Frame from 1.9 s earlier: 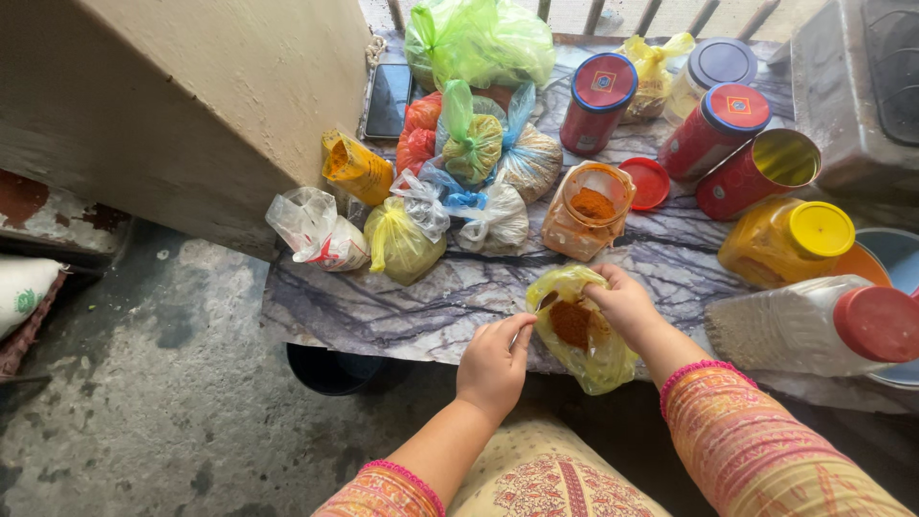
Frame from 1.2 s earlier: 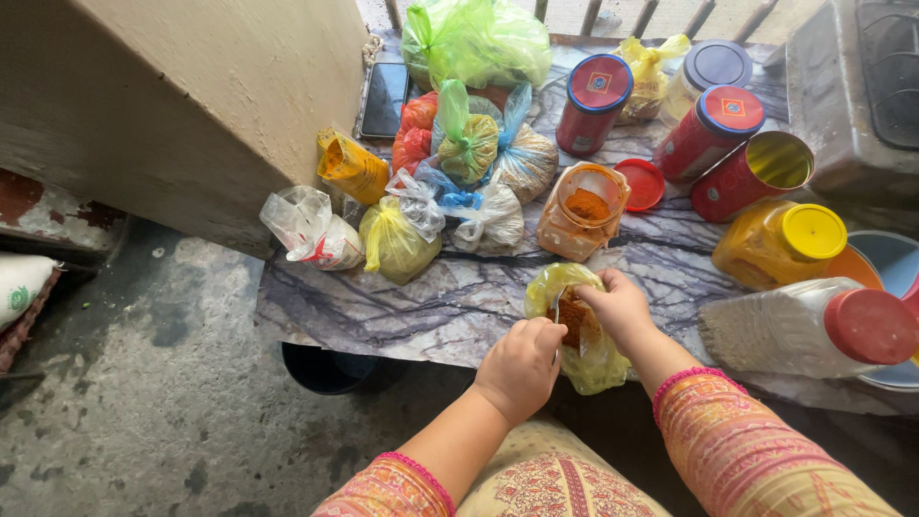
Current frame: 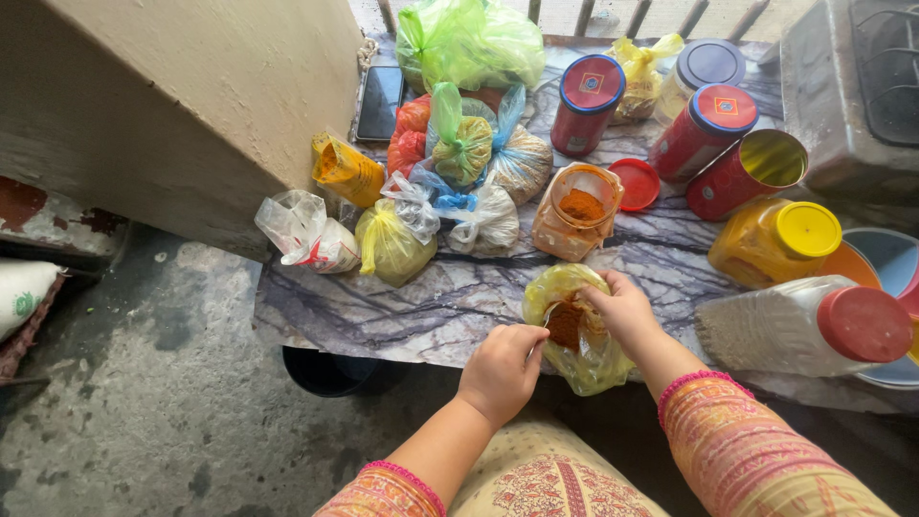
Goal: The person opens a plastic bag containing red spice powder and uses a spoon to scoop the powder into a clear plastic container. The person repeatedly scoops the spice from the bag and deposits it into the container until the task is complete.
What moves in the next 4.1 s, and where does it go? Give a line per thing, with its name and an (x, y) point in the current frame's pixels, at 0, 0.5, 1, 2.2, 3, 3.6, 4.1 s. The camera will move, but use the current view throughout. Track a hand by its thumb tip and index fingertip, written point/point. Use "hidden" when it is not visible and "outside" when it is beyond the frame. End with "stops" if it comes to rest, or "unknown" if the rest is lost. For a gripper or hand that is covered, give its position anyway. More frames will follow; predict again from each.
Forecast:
metal spoon: (547, 319) (526, 318) (517, 324) (535, 249) (529, 333) (541, 271) (553, 207)
left hand: (540, 346)/(542, 333) (506, 333)/(514, 322) (485, 327)/(498, 325) (506, 270)/(515, 257) (504, 337)/(518, 333) (492, 272)/(510, 265) (532, 242)/(540, 221)
right hand: (583, 287)/(582, 277) (587, 344)/(607, 315) (586, 346)/(599, 319) (586, 373)/(619, 339) (617, 328)/(601, 324) (640, 324)/(616, 315) (643, 312)/(631, 311)

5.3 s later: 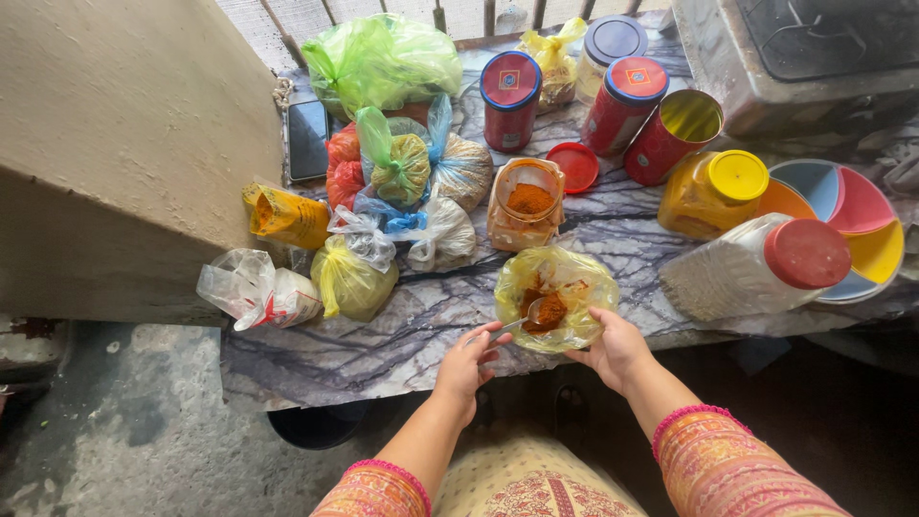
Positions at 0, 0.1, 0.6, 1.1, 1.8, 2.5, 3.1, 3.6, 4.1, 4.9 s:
metal spoon: (517, 322) (516, 318) (510, 253) (526, 211) (503, 304) (503, 298) (521, 203) (519, 306) (529, 320) (507, 247)
left hand: (485, 334)/(499, 325) (481, 330)/(495, 322) (463, 275)/(479, 262) (502, 254)/(510, 235) (483, 312)/(492, 304) (467, 305)/(480, 299) (510, 251)/(513, 226) (504, 328)/(508, 313) (503, 333)/(512, 321) (467, 275)/(479, 260)
right hand: (594, 309)/(572, 304) (598, 306)/(575, 300) (613, 283)/(590, 280) (595, 296)/(622, 308) (582, 314)/(572, 310) (587, 319)/(574, 317) (582, 319)/(585, 311) (589, 300)/(590, 297) (608, 291)/(589, 286) (603, 300)/(593, 301)

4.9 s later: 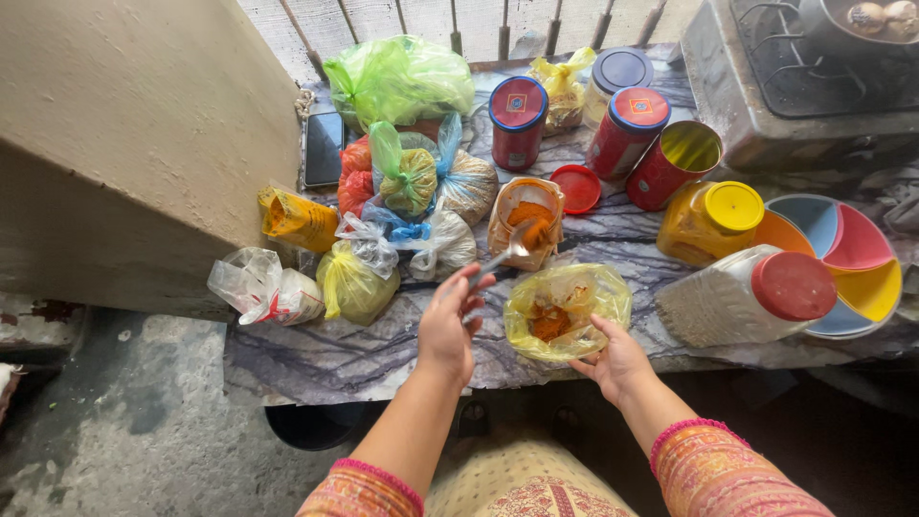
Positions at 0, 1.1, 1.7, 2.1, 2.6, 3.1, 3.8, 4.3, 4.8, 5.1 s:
metal spoon: (503, 257) (508, 334) (507, 309) (502, 226) (526, 315) (520, 321) (510, 317) (496, 221) (541, 293) (558, 329)
left hand: (462, 282)/(475, 268) (485, 350)/(493, 339) (471, 320)/(486, 311) (489, 251)/(494, 236) (506, 334)/(512, 321) (501, 339)/(508, 325) (474, 328)/(488, 320) (473, 251)/(482, 234) (518, 314)/(524, 302) (532, 358)/(547, 343)
right hand: (596, 315)/(587, 316) (584, 329)/(571, 319) (583, 332)/(575, 324) (583, 332)/(578, 327) (587, 326)/(595, 320) (599, 315)/(588, 305) (616, 317)/(609, 305) (602, 314)/(607, 305) (600, 319)/(618, 311) (598, 327)/(619, 317)

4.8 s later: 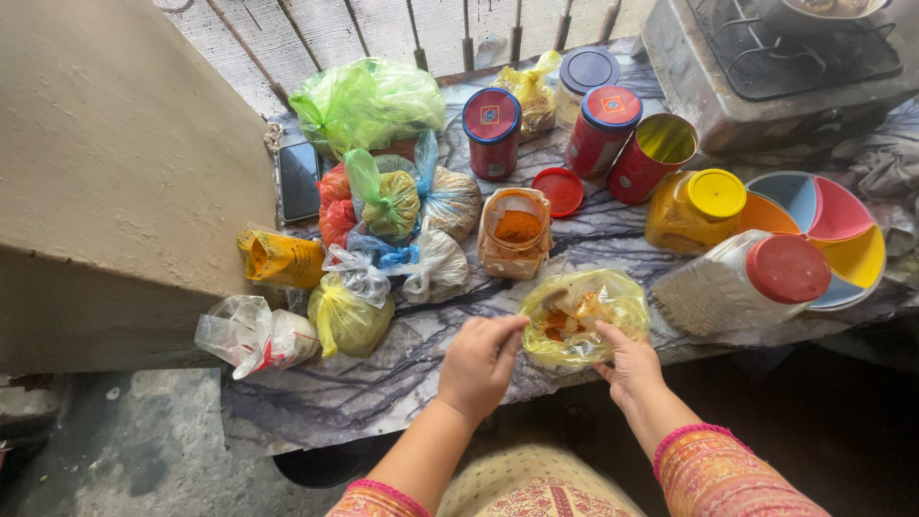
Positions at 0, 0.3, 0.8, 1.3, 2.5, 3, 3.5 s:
yellow plastic bag of red spice powder: (582, 317) (582, 320) (584, 320) (581, 323) (593, 329) (586, 340) (591, 346)
metal spoon: (540, 309) (561, 342) (577, 335) (528, 334) (486, 376) (486, 376) hidden
left hand: (519, 333)/(524, 320) (538, 374)/(551, 357) (561, 373)/(574, 349) (518, 321)/(516, 324) (552, 336)/(552, 328) (551, 336)/(546, 308) (555, 326)/(550, 319)
right hand: (599, 323)/(615, 311) (598, 330)/(617, 317) (609, 339)/(616, 325) (604, 337)/(608, 328) (615, 331)/(619, 318) (601, 338)/(622, 294) (579, 302)/(577, 293)

